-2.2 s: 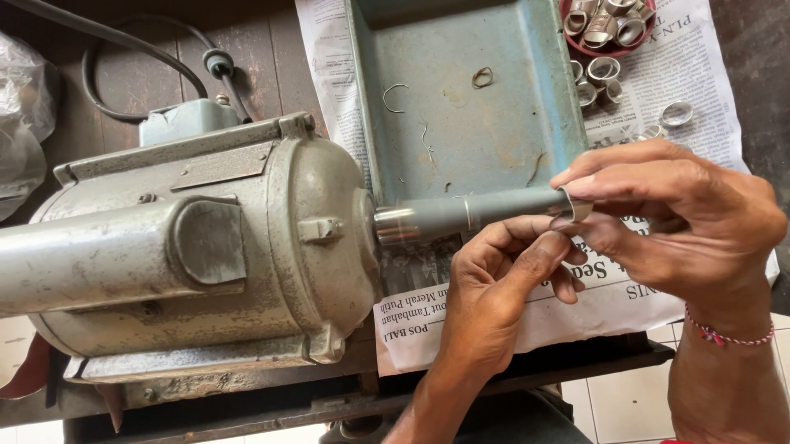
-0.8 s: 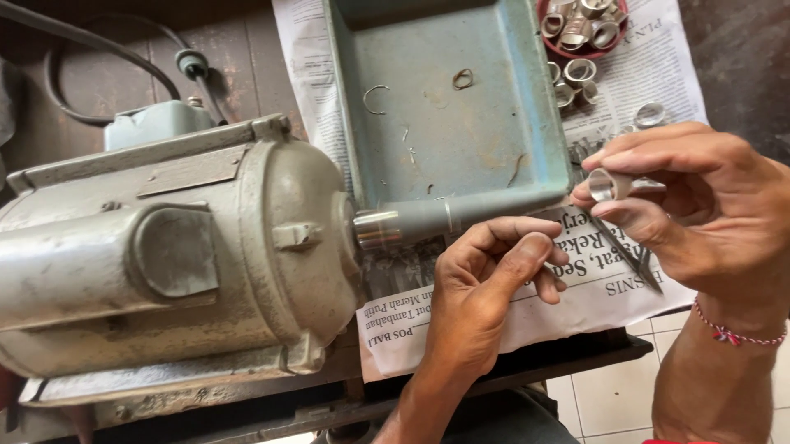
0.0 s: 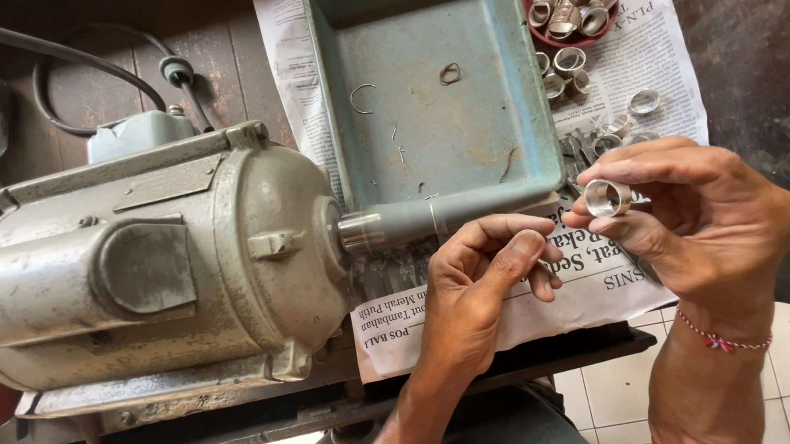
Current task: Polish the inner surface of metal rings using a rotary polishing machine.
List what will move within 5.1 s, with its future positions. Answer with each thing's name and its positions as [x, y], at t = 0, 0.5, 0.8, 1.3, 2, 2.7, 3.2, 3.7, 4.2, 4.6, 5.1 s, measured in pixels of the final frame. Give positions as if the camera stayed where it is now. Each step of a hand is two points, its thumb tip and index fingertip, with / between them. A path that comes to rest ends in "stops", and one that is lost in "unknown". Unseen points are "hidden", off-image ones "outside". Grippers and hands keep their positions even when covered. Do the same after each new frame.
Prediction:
silver metal ring: [606, 199] [554, 195] [539, 199] [519, 204] stops
left hand: [536, 236]/[548, 228] [535, 239]/[544, 226] [535, 239]/[543, 229] [533, 240]/[539, 238] stops
right hand: [589, 223]/[611, 173] [554, 208]/[561, 165] [541, 211]/[545, 172] [521, 215]/[520, 174] [511, 219]/[512, 176] [509, 216]/[518, 174] [507, 227]/[514, 179] [505, 229]/[512, 181] [513, 226]/[514, 183] [510, 225]/[514, 175] [513, 226]/[512, 177]

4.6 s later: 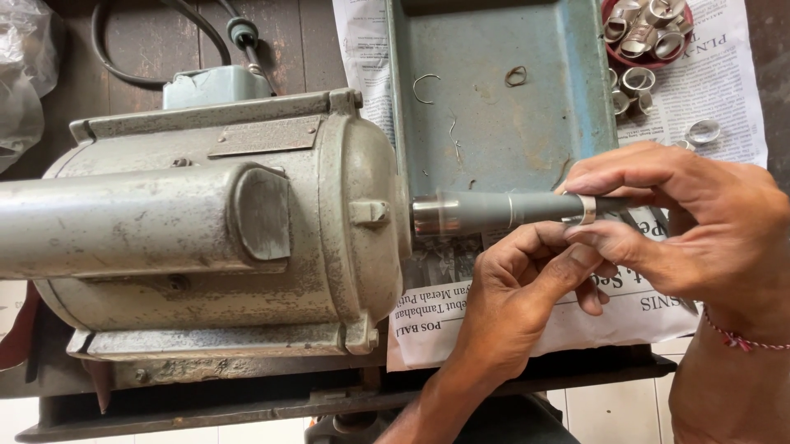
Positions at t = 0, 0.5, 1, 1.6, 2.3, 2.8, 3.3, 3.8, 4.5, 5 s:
silver metal ring: [586, 208] [586, 208] [585, 205] [606, 203] [668, 192] [641, 204] [611, 202] [598, 210] stops
left hand: [588, 250]/[594, 247] [589, 248]/[598, 245] [591, 248]/[598, 248] [586, 247]/[598, 241] [590, 245]/[607, 239] [593, 247]/[609, 241] [592, 249]/[599, 246] stops
right hand: [576, 228]/[588, 179] [578, 229]/[586, 180] [576, 223]/[596, 181] [593, 228]/[619, 182] [651, 218]/[699, 172] [630, 216]/[661, 173] [600, 212]/[616, 176] [599, 230]/[602, 184] [595, 226]/[600, 180] [592, 224]/[611, 182]

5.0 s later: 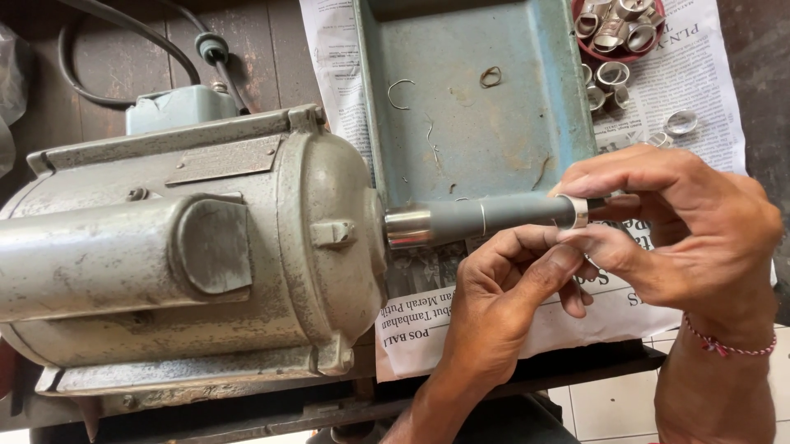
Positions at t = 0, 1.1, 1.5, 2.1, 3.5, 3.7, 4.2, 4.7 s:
silver metal ring: [576, 211] [578, 211] [581, 209] [580, 214] [641, 185] [634, 189] [638, 198] [643, 204]
right hand: [568, 223]/[584, 180] [572, 224]/[586, 180] [575, 222]/[593, 178] [576, 236]/[594, 186] [618, 196]/[685, 165] [623, 198]/[672, 156] [608, 212]/[678, 188] [640, 226]/[671, 200]

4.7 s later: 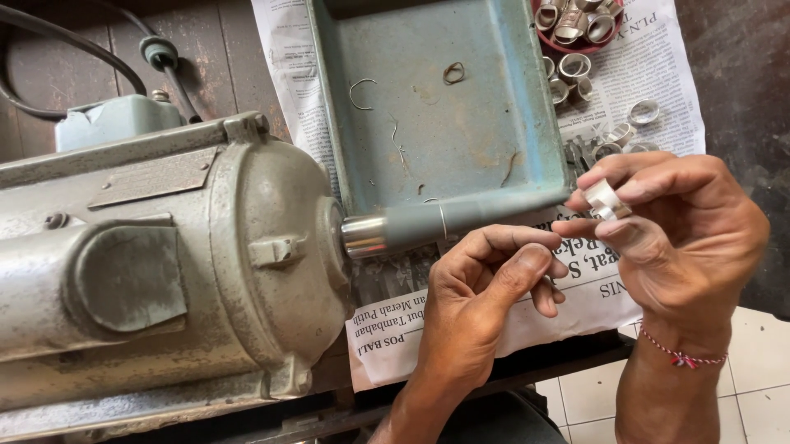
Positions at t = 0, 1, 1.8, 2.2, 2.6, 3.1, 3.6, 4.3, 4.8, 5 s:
silver metal ring: [605, 201] [570, 196] [532, 211] [525, 216] [525, 232] [539, 234] [543, 231] [533, 232] [529, 233] [527, 232]
left hand: [540, 251]/[555, 242] [536, 240]/[560, 221] [525, 250]/[530, 219] [529, 251]/[527, 230] [526, 253]/[524, 233] [532, 257]/[529, 239] [534, 261]/[531, 246] [537, 263]/[536, 258] [535, 260]/[529, 259] [532, 258]/[526, 261]
right hand: [603, 223]/[631, 196] [563, 211]/[596, 175] [525, 212]/[551, 191] [531, 216]/[546, 199] [532, 237]/[550, 218] [546, 247]/[559, 219] [545, 250]/[567, 218] [536, 246]/[553, 214] [533, 251]/[543, 216] [530, 244]/[541, 212]

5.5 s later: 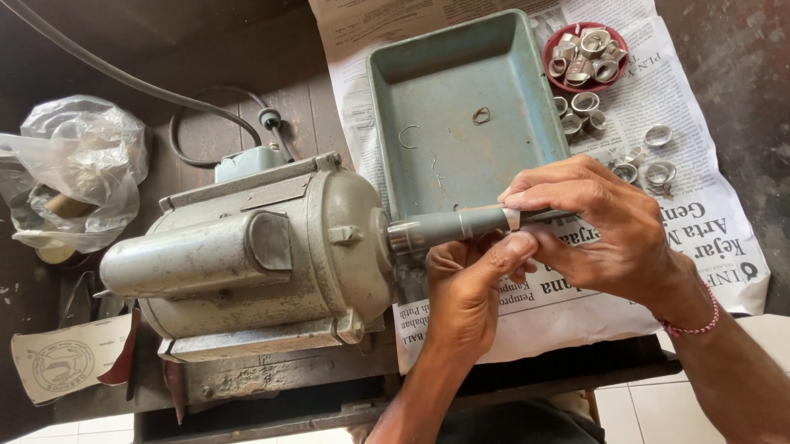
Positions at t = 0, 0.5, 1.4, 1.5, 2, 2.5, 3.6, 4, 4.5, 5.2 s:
silver metal ring: [511, 218] [518, 215] [522, 212] [521, 211] [510, 208] [514, 208] [582, 198] [570, 191] [542, 200] [526, 205]
left hand: [524, 241]/[520, 239] [532, 241]/[527, 239] [533, 241]/[525, 249] [530, 242]/[525, 242] [522, 239]/[515, 243] [524, 239]/[519, 232] [558, 238]/[562, 210] [552, 227]/[560, 210] [543, 230]/[548, 210] [531, 232]/[531, 211]
right hand: [515, 233]/[520, 202] [522, 229]/[527, 198] [529, 226]/[518, 193] [529, 221]/[517, 193] [520, 211]/[517, 194] [516, 221]/[524, 195] [575, 215]/[600, 177] [568, 206]/[586, 176] [547, 208]/[559, 186] [528, 212]/[536, 192]

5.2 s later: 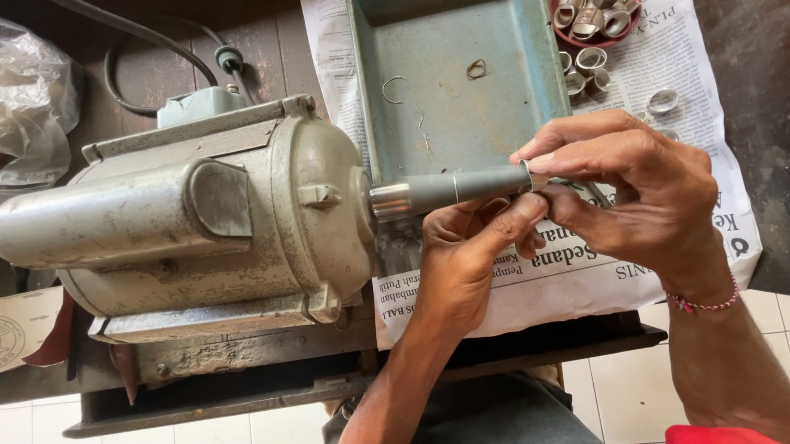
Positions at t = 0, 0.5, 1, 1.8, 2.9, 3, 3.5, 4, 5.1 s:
silver metal ring: [533, 175] [532, 178] [526, 175] [467, 201] [478, 211] [488, 210] [538, 199] [533, 198] [472, 215]
left hand: [535, 207]/[535, 183] [533, 212]/[531, 185] [523, 212]/[511, 194] [393, 240]/[401, 210] [478, 238]/[479, 216] [484, 241]/[483, 214] [480, 236]/[485, 218] [487, 236]/[493, 218] [478, 236]/[484, 229]
right hand: [535, 183]/[548, 161] [528, 189]/[545, 168] [528, 187]/[535, 162] [475, 206]/[470, 193] [484, 219]/[487, 200] [492, 220]/[501, 199] [532, 215]/[554, 193] [522, 228]/[537, 182] [469, 231]/[473, 200]

